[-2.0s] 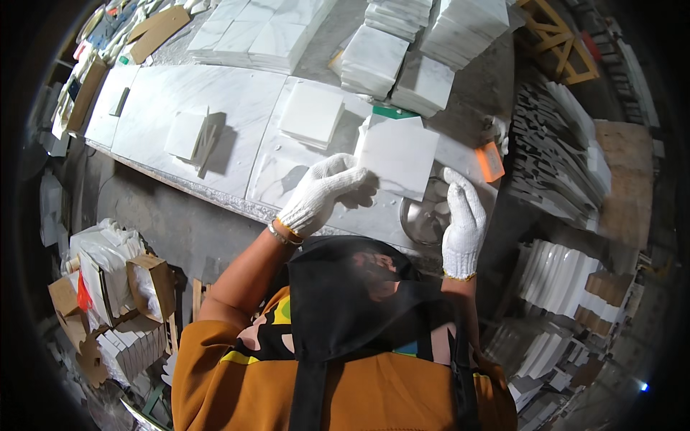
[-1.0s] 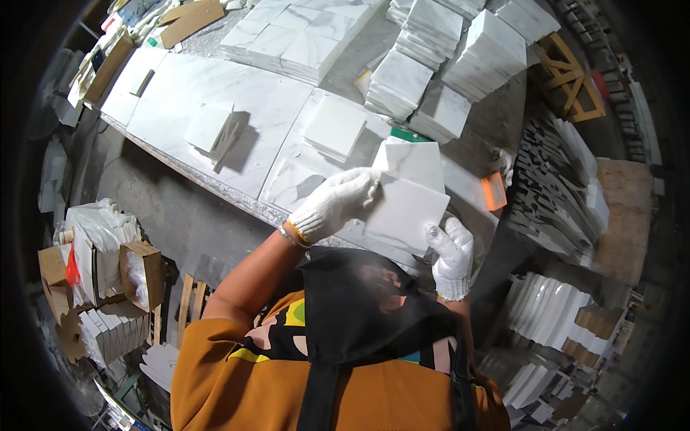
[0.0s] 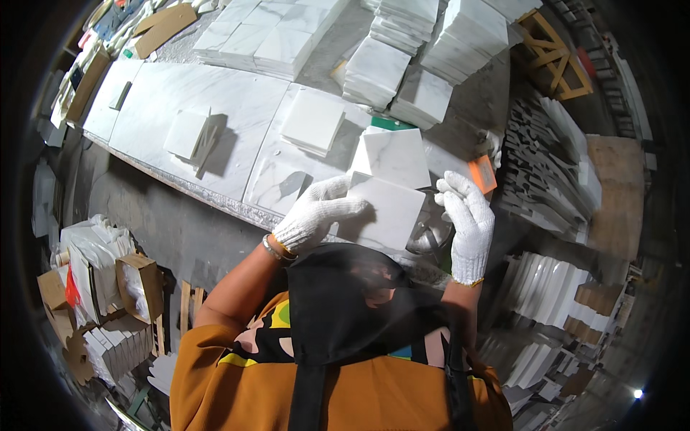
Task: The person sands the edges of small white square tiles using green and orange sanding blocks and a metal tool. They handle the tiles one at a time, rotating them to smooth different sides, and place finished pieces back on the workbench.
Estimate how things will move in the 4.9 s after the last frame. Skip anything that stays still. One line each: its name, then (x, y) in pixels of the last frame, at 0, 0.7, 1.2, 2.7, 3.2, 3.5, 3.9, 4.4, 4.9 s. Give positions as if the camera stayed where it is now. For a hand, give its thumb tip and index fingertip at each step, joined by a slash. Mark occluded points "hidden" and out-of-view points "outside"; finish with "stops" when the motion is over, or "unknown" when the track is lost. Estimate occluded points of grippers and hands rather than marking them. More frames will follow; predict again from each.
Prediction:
white square marble tile: (384, 211) (410, 189) (441, 183) (415, 167) (422, 169) (417, 167) (419, 170) (423, 172) (426, 176)
light green sanding block: (467, 253) (467, 253) (467, 253) (438, 189) (438, 168) (435, 194) (435, 193) (431, 180) (431, 167)
left hand: (362, 205)/(369, 192) (386, 156)/(387, 139) (401, 160)/(415, 122) (395, 211)/(406, 158) (394, 211)/(407, 160) (394, 211)/(408, 159) (391, 210)/(406, 159) stops
right hand: (451, 195)/(449, 176) (481, 214)/(484, 204) (447, 256)/(471, 244) (430, 202)/(450, 167) (433, 190)/(447, 152) (429, 219)/(445, 177) (429, 218)/(442, 178) (424, 207)/(441, 166) (422, 189)/(441, 151)

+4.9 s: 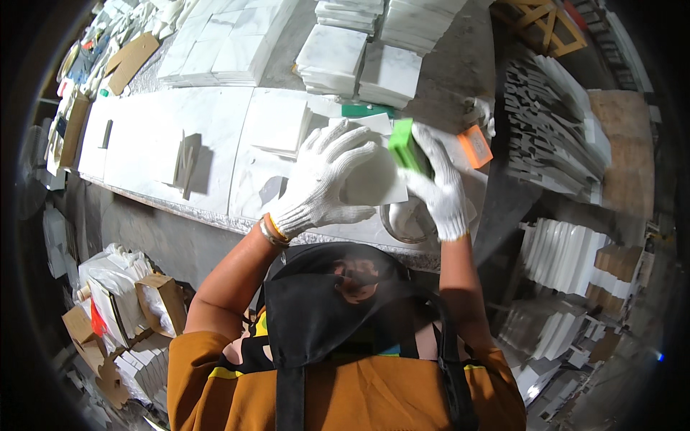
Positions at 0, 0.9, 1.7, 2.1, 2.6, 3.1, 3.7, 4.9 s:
white square marble tile: (373, 171) (375, 169) (351, 209) (278, 209) (258, 195) stops
white square tile with grey veins: (371, 124) (371, 124) (371, 124) (371, 124) (371, 124) (371, 124) (351, 157) (364, 198)
light green sanding block: (408, 149) (442, 160) stops
left hand: (365, 205)/(376, 148) (306, 193)/(298, 168) (336, 220)/(346, 200) (264, 214)/(271, 198) (248, 192)/(237, 183) (286, 191)/(284, 173) (327, 171)/(331, 166) (335, 206)/(341, 192)
right hand: (400, 175)/(415, 130) (397, 189)/(407, 158) (375, 229)/(384, 175) (424, 175)/(419, 153) (408, 168)/(411, 143) (407, 137)/(418, 112) (407, 182)/(397, 177) (411, 193)/(400, 183)

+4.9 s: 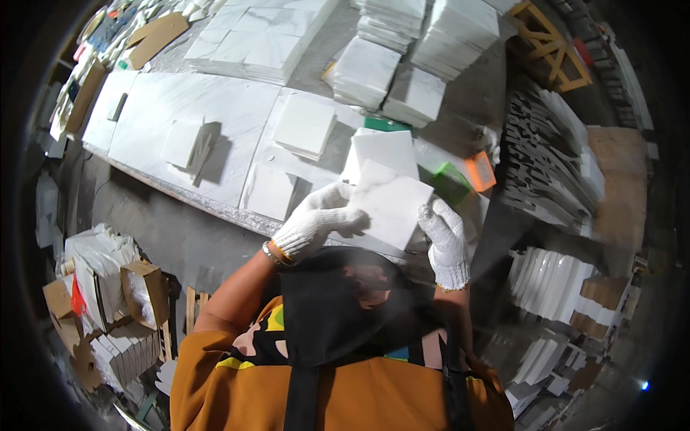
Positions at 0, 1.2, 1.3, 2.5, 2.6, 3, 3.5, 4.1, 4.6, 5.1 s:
white square tile with grey veins: (389, 205) (382, 192) (373, 188) (273, 194) stops
plain white square tile: (386, 152) (386, 152) (386, 152) (386, 152) (386, 152) (380, 163) (365, 171) (382, 200) (388, 197) (382, 197)
left hand: (357, 211)/(360, 198) (334, 190)/(351, 177) (339, 195)/(353, 179) (289, 189)/(287, 171) (325, 188)/(323, 169) (353, 180)/(352, 171) (351, 191)/(352, 180) (362, 221)/(364, 203) (344, 180)/(369, 192) (328, 162)/(363, 185)
right hand: (426, 207)/(415, 197) (408, 192)/(403, 181) (402, 192)/(397, 182) (423, 175)/(426, 161) (421, 176)/(424, 163) (419, 194)/(414, 182) (412, 199)/(408, 186) (423, 155)/(444, 132) (435, 190)/(430, 175) (436, 184)/(431, 173)

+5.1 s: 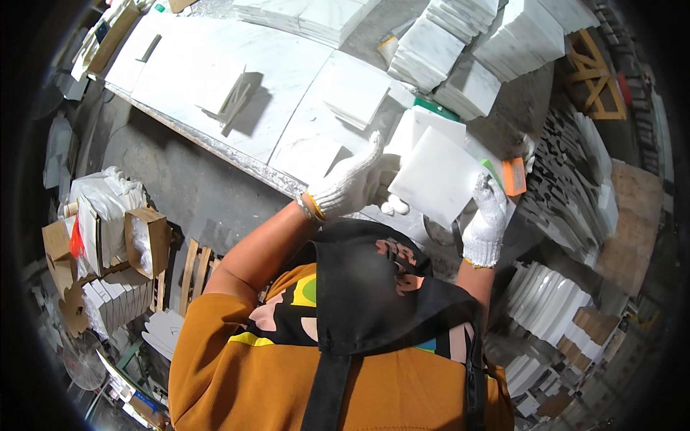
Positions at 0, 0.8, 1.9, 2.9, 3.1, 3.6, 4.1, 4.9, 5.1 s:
plain white square tile: (437, 178) (417, 162) (518, 260) (473, 233) (470, 230) (474, 227) (471, 229) (479, 232) (480, 234)
left hand: (377, 132)/(403, 163) (369, 156)/(381, 159) (428, 202)/(430, 189) (416, 207)/(419, 204) (416, 204)/(418, 200) (422, 204)/(421, 202) (420, 205)/(422, 201) (424, 206)/(426, 204) (425, 206)/(427, 206)
right hand: (478, 177)/(473, 166) (426, 222)/(432, 194) (460, 232)/(456, 213) (465, 239)/(465, 230) (464, 235)/(463, 226) (465, 233)/(463, 224) (472, 244)/(472, 232) (473, 249)/(476, 238) (476, 249)/(480, 239)

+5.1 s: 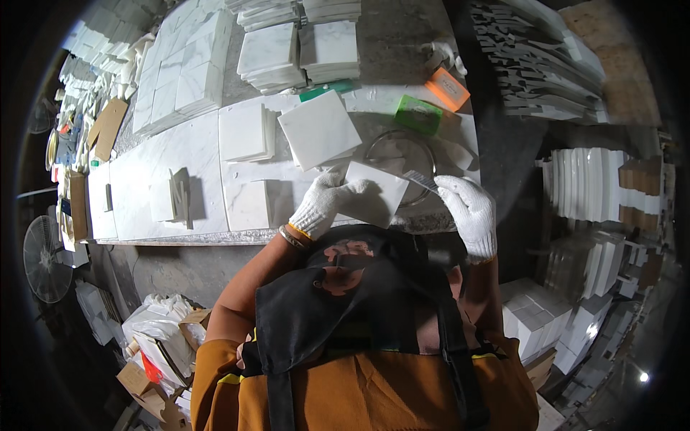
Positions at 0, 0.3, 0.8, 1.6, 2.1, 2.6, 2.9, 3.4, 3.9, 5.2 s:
small translucent glue bottle: (457, 154) (457, 154) (457, 154) (457, 154) (457, 154) (457, 155) (466, 168) (446, 191) stops
right hand: (445, 190)/(442, 177) (440, 188)/(433, 178) (447, 194)/(442, 183) (451, 191)/(445, 183) (470, 153)/(474, 145) (455, 164)/(463, 148) (464, 175)/(467, 163) (442, 200)/(443, 181) stops

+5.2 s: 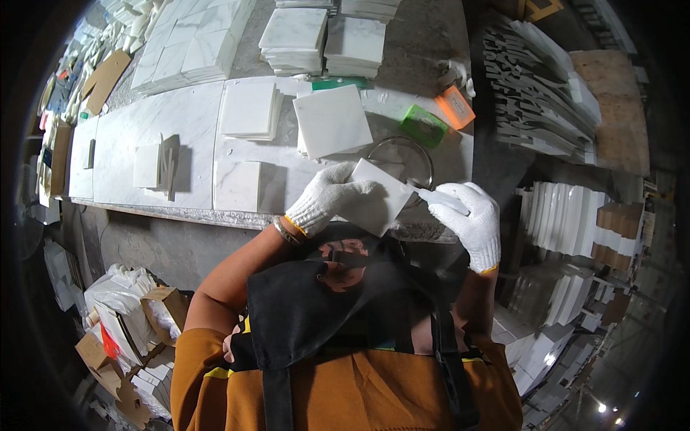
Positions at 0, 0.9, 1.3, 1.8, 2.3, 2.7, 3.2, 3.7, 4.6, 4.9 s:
plain white square tile: (376, 196) (372, 194) (373, 194) (370, 191) (367, 190) (366, 189) (365, 189) (374, 186) (373, 190) (376, 172)
small translucent glue bottle: (442, 201) (463, 190) (462, 177) stops
left hand: (370, 185)/(371, 182) (364, 184)/(367, 179) (365, 183)/(369, 181) (359, 184)/(362, 170) (361, 184)/(359, 174) (362, 183)/(360, 172) (359, 184)/(359, 174) (370, 187)/(366, 167) (382, 190)/(381, 165) (372, 166)/(374, 144)
right hand: (435, 209)/(443, 190) (463, 201)/(463, 186) (462, 180)/(464, 174) (434, 192)/(441, 183) (426, 188)/(425, 182) (433, 192)/(431, 184) (434, 195)/(436, 184) (426, 196)/(425, 189) (438, 198)/(437, 190) (427, 205)/(427, 191)

